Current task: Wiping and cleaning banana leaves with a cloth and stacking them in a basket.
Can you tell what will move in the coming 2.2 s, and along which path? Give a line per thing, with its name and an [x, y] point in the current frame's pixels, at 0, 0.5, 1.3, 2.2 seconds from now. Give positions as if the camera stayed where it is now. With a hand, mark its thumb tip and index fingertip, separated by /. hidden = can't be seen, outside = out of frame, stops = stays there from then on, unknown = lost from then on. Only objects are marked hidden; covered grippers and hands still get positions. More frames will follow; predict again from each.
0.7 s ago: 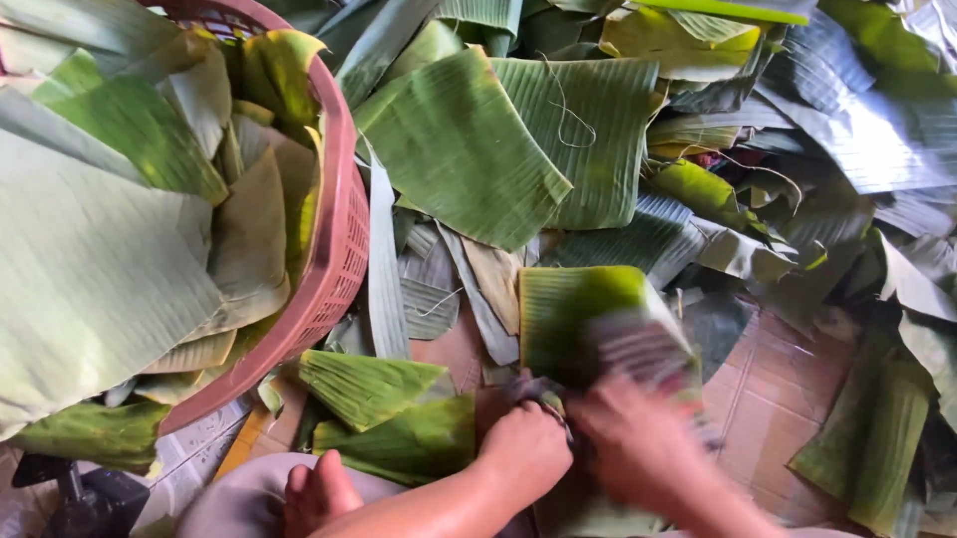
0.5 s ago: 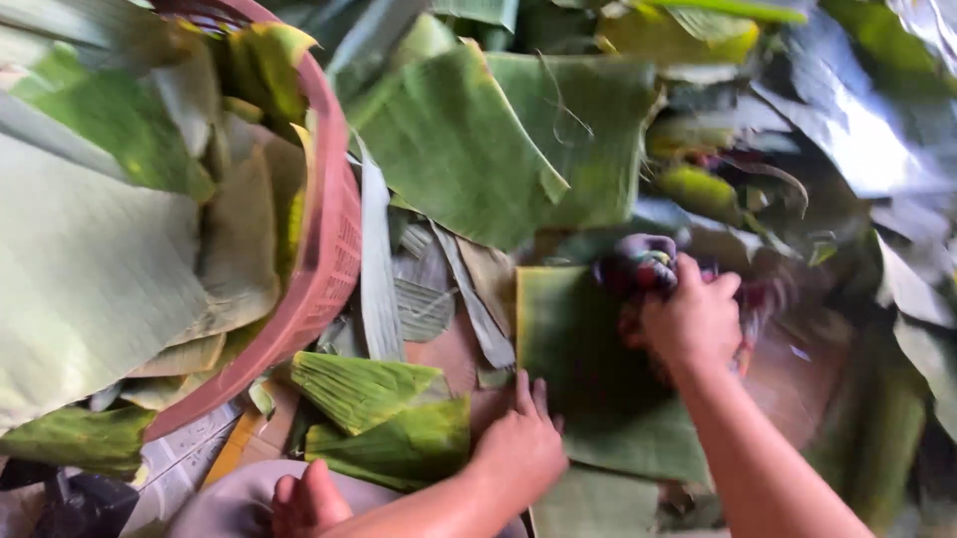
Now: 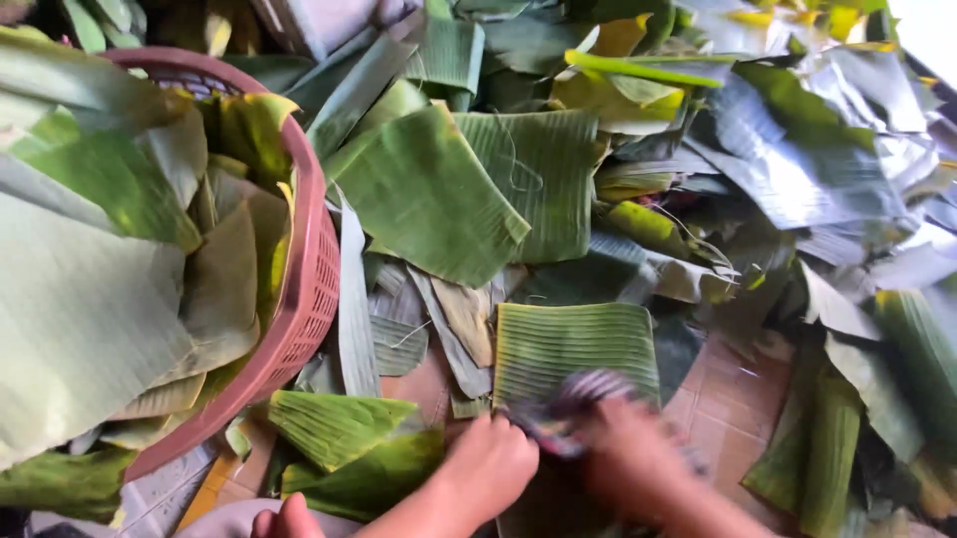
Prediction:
dark patterned cloth: [591, 415] [704, 418] [796, 396] [693, 355]
square banana leaf piece: [576, 374] [91, 251] [79, 223] [79, 223]
square banana leaf piece: [431, 194] [431, 194] [669, 391] [558, 366]
left hand: [516, 455]/[510, 459] [660, 468]/[658, 428] [527, 326]/[527, 365] [477, 368]/[470, 387]
right hand: [603, 428]/[580, 417] [662, 434]/[715, 391] [722, 386]/[754, 355] [683, 404]/[684, 368]

